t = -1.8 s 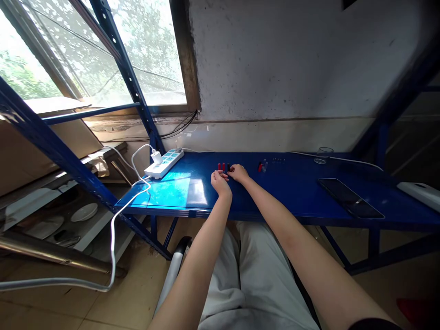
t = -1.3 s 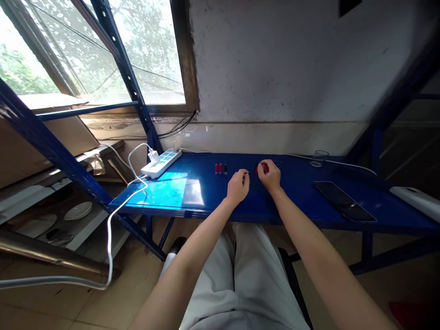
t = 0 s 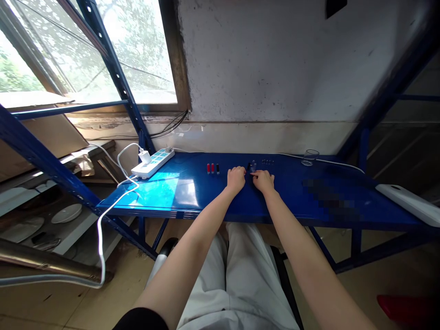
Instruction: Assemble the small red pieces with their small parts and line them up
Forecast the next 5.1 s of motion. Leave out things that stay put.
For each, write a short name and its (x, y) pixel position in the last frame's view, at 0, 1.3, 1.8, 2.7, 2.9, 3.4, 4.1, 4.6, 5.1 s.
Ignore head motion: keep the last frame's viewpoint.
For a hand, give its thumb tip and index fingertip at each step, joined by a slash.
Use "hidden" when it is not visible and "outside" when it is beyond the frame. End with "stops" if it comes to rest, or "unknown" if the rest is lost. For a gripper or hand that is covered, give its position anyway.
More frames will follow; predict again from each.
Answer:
small red plug piece: hidden (233, 175) (233, 175) (241, 171) (240, 170) (239, 172) (240, 172) (225, 169) (223, 169)
left hand: (243, 173)/(246, 175) (230, 177)/(230, 176) (228, 176)/(228, 176) (239, 182)/(239, 168) (238, 181)/(240, 169) (236, 179)/(237, 168) (225, 175)/(229, 170) (211, 176)/(213, 172) (211, 177)/(213, 172)
right hand: (256, 176)/(250, 175) (252, 176)/(248, 175) (244, 173)/(249, 179) (245, 171)/(248, 175) (243, 173)/(245, 176) (239, 176)/(244, 180) (237, 176)/(239, 174) (224, 173)/(225, 173) (222, 174)/(224, 174)

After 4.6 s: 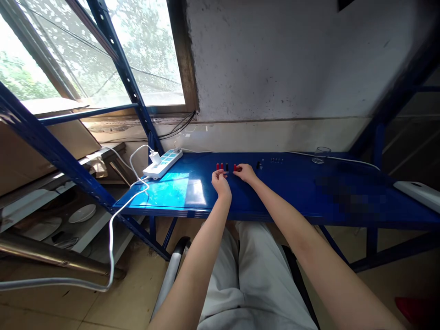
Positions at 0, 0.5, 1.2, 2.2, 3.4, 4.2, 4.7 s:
small black plug piece: (258, 166) (258, 166) (258, 166) (257, 168) (242, 175) (246, 173) (247, 172)
thin mini screwdriver: (225, 174) (225, 174) (226, 174) hidden (237, 176) stops
left hand: (221, 176)/(223, 171) (222, 176)/(224, 171) (224, 174)/(226, 172) (241, 176)/(244, 163) (241, 175)/(241, 174) (244, 174)/(243, 172) (245, 174)/(243, 172)
right hand: (233, 173)/(234, 172) (231, 173)/(233, 173) (270, 169)/(272, 166) (252, 167)/(253, 171) (246, 176)/(242, 174) (249, 173)/(248, 172) (251, 174)/(249, 171)

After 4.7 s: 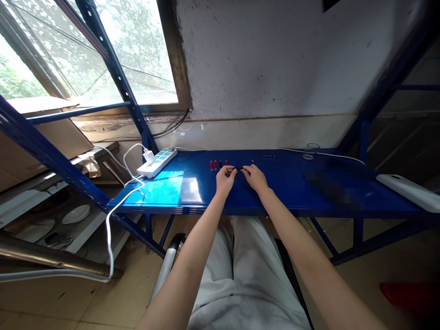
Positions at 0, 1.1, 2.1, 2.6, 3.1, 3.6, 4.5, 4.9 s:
thin mini screwdriver: (232, 171) (231, 173) (221, 171) (232, 176) (234, 177) (234, 177) (227, 175) (222, 175)
left hand: (236, 170)/(235, 168) (238, 172)/(236, 170) (219, 168)/(218, 166) (232, 171)/(235, 172) (235, 173)/(238, 175) (234, 172)/(237, 174) (223, 168)/(227, 170) (217, 169)/(221, 169)
right hand: (243, 170)/(241, 168) (240, 172)/(239, 168) (231, 170)/(233, 169) (240, 165)/(241, 167) (244, 169)/(244, 174) (243, 170)/(243, 176) (243, 168)/(242, 173) (231, 171)/(235, 168)

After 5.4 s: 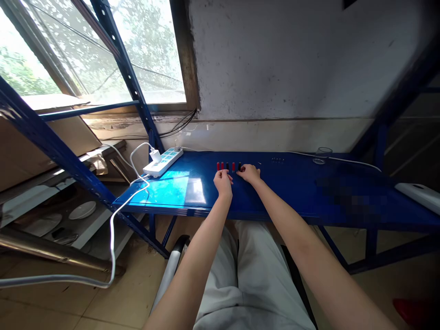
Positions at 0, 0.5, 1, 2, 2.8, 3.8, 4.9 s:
small black plug piece: (239, 167) (248, 169) (246, 173) (249, 172) (247, 173) (243, 171) (242, 174)
thin mini screwdriver: (230, 177) (238, 176) (239, 175) (241, 179) (241, 180) hidden hidden
left hand: (225, 171)/(229, 171) (245, 173)/(246, 176) (243, 174)/(243, 171) (245, 172)/(245, 170) (243, 170)/(243, 177) (236, 168)/(239, 174) (242, 171)/(243, 173)
right hand: (237, 172)/(240, 171) (247, 173)/(249, 174) (249, 173)/(249, 172) (255, 166)/(255, 178) (254, 167)/(254, 179) (254, 167)/(255, 178) (243, 177)/(243, 179)

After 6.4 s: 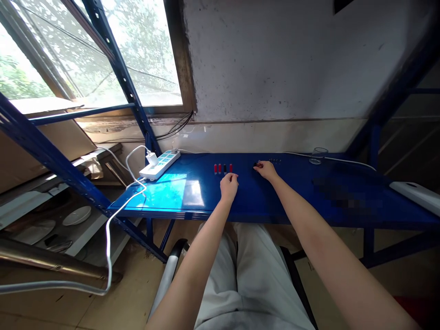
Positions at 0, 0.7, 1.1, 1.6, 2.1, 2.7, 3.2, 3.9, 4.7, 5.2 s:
small red plug piece: (231, 168) (231, 168) (231, 168) (231, 168) (231, 169) (238, 163) (243, 170) (243, 174) stops
left hand: (235, 175)/(239, 177) (231, 174)/(237, 175) (221, 172)/(226, 173) (219, 172)/(224, 173) (219, 172)/(224, 173) (220, 172)/(226, 173) (238, 171)/(233, 167) (242, 176)/(242, 173) (243, 174)/(243, 172) (239, 171)/(241, 175)
right hand: (254, 168)/(255, 168) (258, 171)/(257, 169) (259, 171)/(260, 170) (232, 176)/(233, 172) (231, 173)/(232, 173) (237, 168)/(238, 168) (244, 172)/(244, 170) (245, 175)/(246, 173) (252, 166)/(251, 177) (253, 166)/(252, 178)

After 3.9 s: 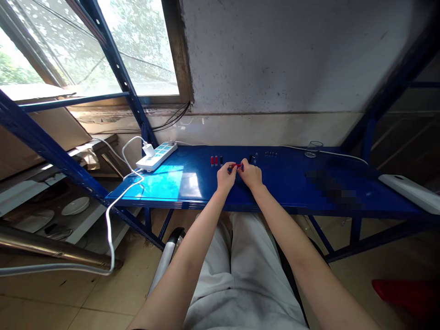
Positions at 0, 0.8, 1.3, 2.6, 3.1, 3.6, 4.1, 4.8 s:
small red plug piece: (238, 165) (240, 165) (239, 164) (233, 167) (235, 165) (254, 158) (252, 159) (250, 159)
left hand: (237, 167)/(238, 164) (238, 165)/(238, 164) (234, 162)/(236, 167) (232, 162)/(234, 166) (228, 163)/(231, 166) stops
right hand: (241, 167)/(241, 165) (247, 158)/(246, 169) (248, 158)/(247, 169) (232, 170)/(234, 172) (232, 169)/(236, 171) (251, 162)/(254, 164) stops

